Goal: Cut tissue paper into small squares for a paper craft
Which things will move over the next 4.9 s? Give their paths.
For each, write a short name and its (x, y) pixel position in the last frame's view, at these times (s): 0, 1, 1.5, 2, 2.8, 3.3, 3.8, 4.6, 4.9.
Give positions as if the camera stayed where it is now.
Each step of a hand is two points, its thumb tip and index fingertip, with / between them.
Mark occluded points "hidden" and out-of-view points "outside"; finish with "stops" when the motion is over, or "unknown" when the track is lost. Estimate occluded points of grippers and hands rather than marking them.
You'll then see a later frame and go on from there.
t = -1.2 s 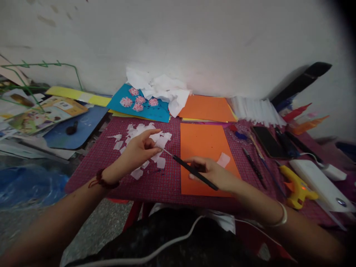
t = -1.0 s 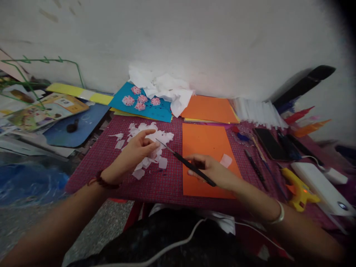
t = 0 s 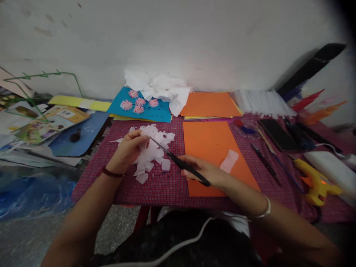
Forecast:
black-handled scissors: (178, 161) (176, 163) (178, 155) (176, 158) (176, 155) (303, 100) (262, 111) (196, 152) (188, 150)
white tissue paper strip: (148, 138) (156, 138) (152, 137) (149, 138) (144, 136) hidden hidden hidden hidden
white tissue paper strip: (229, 162) (229, 162) (229, 162) (229, 162) (229, 162) (229, 162) (204, 151) (153, 128) (150, 126)
left hand: (149, 138)/(144, 141) (155, 145)/(149, 150) (151, 142)/(146, 145) (153, 142)/(147, 145) (148, 142)/(146, 131) (186, 141)/(184, 141) unknown
right hand: (179, 174)/(173, 164) (173, 173)/(169, 164) (178, 164)/(179, 162) (178, 169)/(176, 167) (187, 162)/(178, 169) (320, 110)/(271, 111) (275, 113)/(235, 117) (202, 162)/(187, 148) (188, 160)/(178, 147)

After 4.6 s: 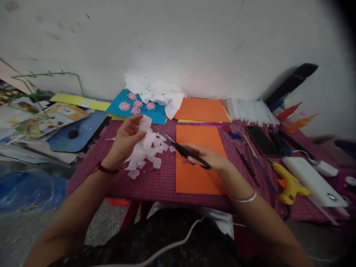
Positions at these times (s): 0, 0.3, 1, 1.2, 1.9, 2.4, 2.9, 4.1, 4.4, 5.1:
black-handled scissors: (182, 151) (175, 149) (170, 146) (169, 146) (168, 149) (168, 148) (176, 143) (167, 150) stops
white tissue paper strip: (145, 128) (143, 126) (146, 132) (144, 132) (136, 129) (143, 132) (142, 134) (145, 137) stops
left hand: (149, 134)/(142, 118) (147, 133)/(142, 118) (150, 140)/(150, 125) (149, 138)/(147, 124) (138, 130)/(135, 133) (144, 135)/(141, 136) (143, 134)/(140, 136) (148, 137)/(145, 141) stops
right hand: (185, 159)/(175, 148) (174, 158)/(168, 147) (172, 153)/(166, 147) (171, 152)/(167, 147) (171, 158)/(166, 151) (168, 156)/(165, 149) (170, 149)/(170, 143) (170, 159)/(164, 154) (169, 159)/(165, 155) (167, 160)/(164, 155)

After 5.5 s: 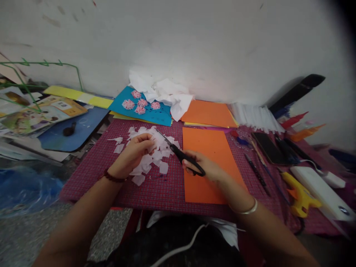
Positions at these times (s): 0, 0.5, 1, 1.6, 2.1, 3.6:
white tissue paper strip: (156, 139) (148, 135) (149, 135) (151, 134) (152, 132) (151, 137)
left hand: (157, 144)/(153, 145) (147, 133)/(143, 137) (147, 133)/(143, 136) (148, 132)/(144, 134) (149, 132)/(144, 133) (150, 137)/(146, 134)
right hand: (181, 162)/(177, 160) (186, 164)/(179, 163) (190, 152)/(177, 161) (193, 154)/(173, 166) (201, 152)/(179, 163) (188, 159)/(173, 165)

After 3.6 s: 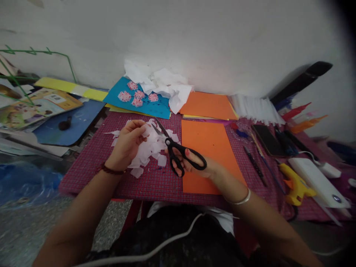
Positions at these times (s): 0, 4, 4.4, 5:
black-handled scissors: (173, 147) (233, 105) stops
slim black craft knife: (254, 165) (254, 165) (254, 165) (251, 155)
left hand: (147, 129)/(143, 126) (190, 183)/(186, 183) (188, 183)/(185, 179) (183, 182)/(184, 182)

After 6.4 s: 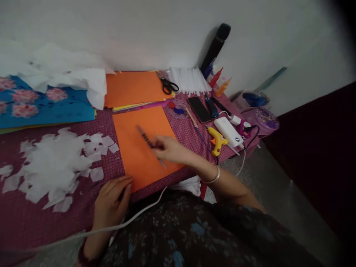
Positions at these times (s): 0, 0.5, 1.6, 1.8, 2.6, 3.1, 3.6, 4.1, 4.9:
slim black craft knife: (150, 145) (199, 115) (197, 119) stops
left hand: (130, 185)/(133, 181) (129, 186)/(131, 181) (126, 189)/(130, 182) (127, 187)/(130, 181) (134, 186)/(136, 184) (136, 187)/(137, 184) (130, 188)/(134, 182) (137, 180)/(141, 178) (101, 180)/(112, 172)
right hand: (154, 150)/(154, 149) (200, 118)/(199, 112) (200, 127)/(200, 130) (199, 124)/(200, 126) (179, 156)/(177, 158) (180, 156)/(178, 157) (182, 157)/(178, 157) (161, 160)/(156, 159) (158, 159)/(154, 160)

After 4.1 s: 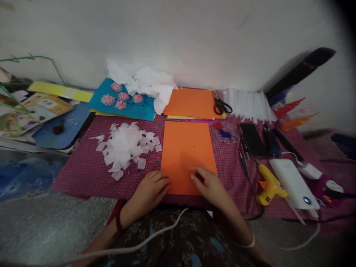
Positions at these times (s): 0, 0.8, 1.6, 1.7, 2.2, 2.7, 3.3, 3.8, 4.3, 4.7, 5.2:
yellow hot glue gun: (271, 185) (271, 185) (271, 185) (271, 185) (276, 181) (316, 182) (230, 144) (203, 133) (193, 138) (210, 131) (213, 134)
left hand: (167, 184)/(171, 183) (142, 168)/(151, 166) (167, 179)/(176, 169) (172, 186)/(181, 178) (174, 188)/(181, 179) (176, 190)/(183, 179) (176, 187)/(184, 181) (176, 178)/(182, 172) stops
right hand: (194, 176)/(189, 173) (191, 173)/(186, 172) (238, 182)/(231, 176) (261, 187)/(255, 188) (262, 188)/(276, 187) (304, 199)/(328, 207) (228, 158)/(227, 153) (200, 140)/(204, 139) (189, 144)/(199, 145) (207, 136)/(213, 137) (209, 138)/(217, 139)

